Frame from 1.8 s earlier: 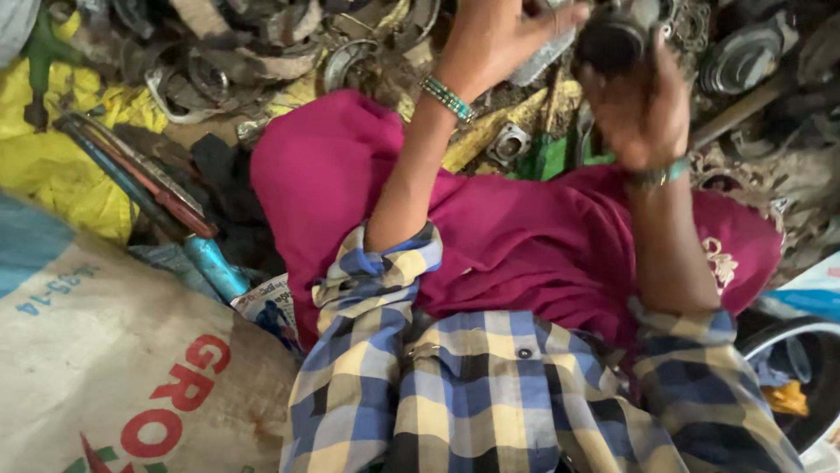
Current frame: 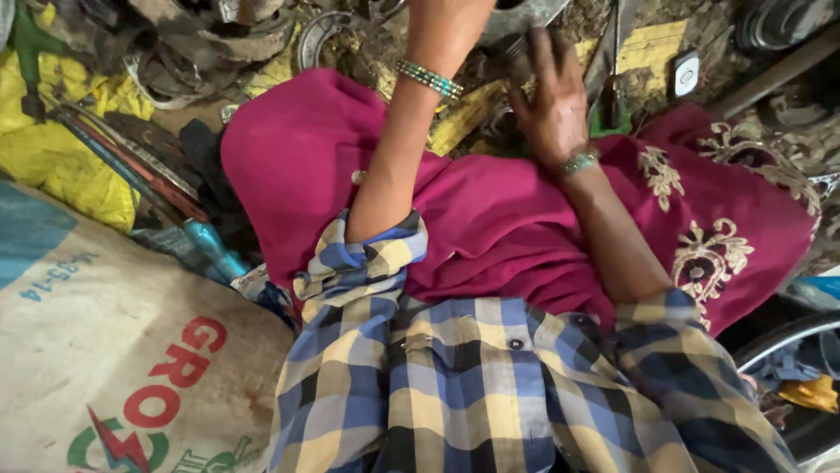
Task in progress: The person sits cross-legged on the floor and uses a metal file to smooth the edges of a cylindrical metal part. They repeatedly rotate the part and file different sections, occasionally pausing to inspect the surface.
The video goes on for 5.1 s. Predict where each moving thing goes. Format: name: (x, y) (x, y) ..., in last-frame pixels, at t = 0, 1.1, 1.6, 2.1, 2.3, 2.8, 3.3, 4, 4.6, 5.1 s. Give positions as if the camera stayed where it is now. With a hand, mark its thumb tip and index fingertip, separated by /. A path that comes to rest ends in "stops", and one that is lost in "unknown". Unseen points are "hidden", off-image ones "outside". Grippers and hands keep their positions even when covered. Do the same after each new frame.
grooved cylindrical metal piston: hidden (594, 38) (601, 39) (600, 47) (606, 52) (596, 55) (600, 58) (591, 61) (635, 36) (631, 29)
right hand: (525, 86)/(568, 29) (565, 69)/(649, 18) (572, 82)/(647, 10) (586, 96)/(648, 9) (617, 90)/(634, 23) (640, 66)/(613, 33) (655, 45)/(613, 54) (639, 34)/(600, 47) (685, 32)/(637, 38) (640, 53)/(657, 22)

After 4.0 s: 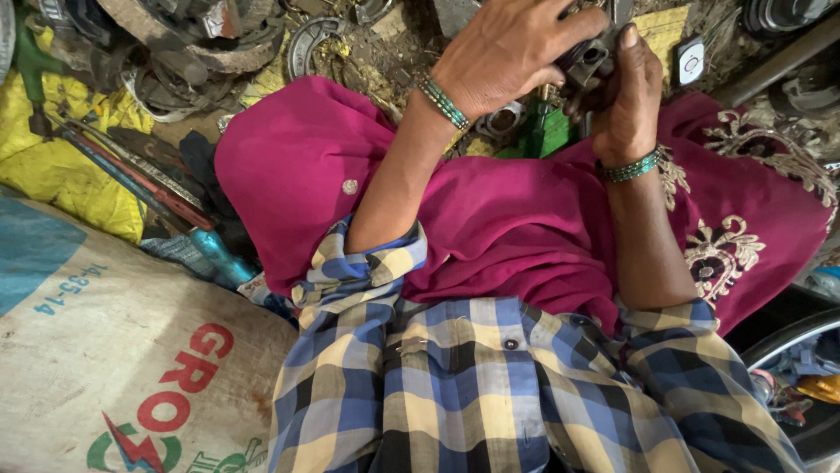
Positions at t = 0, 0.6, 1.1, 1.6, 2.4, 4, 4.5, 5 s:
grooved cylindrical metal piston: (587, 59) (632, 31) (628, 24) (622, 29) (620, 56) (596, 63) (624, 65) (623, 54)
left hand: (561, 79)/(594, 16) (565, 71)/(582, 16) (607, 42)/(584, 9) unknown
right hand: (635, 30)/(596, 43) (683, 25)/(635, 33) (638, 48)/(655, 15) (619, 62)/(673, 14) (681, 45)/(605, 49) (613, 69)/(609, 35) (662, 68)/(640, 27) (663, 60)/(643, 32)

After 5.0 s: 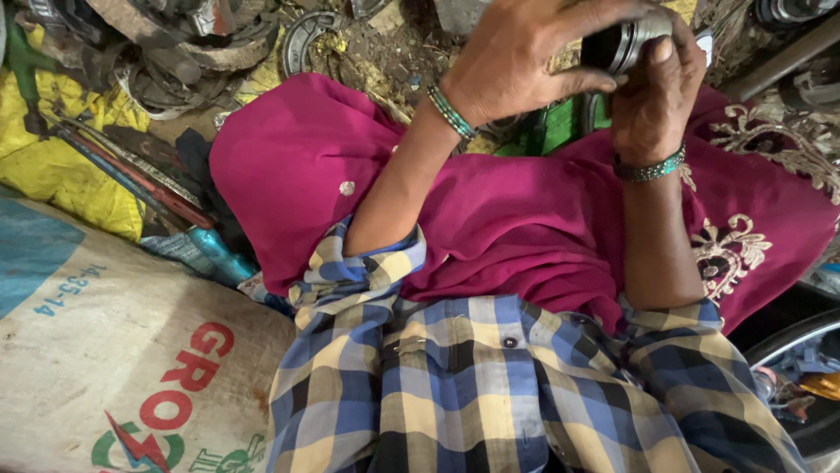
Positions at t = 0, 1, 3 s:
left hand: (603, 94)/(635, 9) (604, 60)/outside (612, 75)/(616, 2)
right hand: (668, 46)/(648, 16) (650, 61)/(648, 7) (635, 72)/(661, 12)

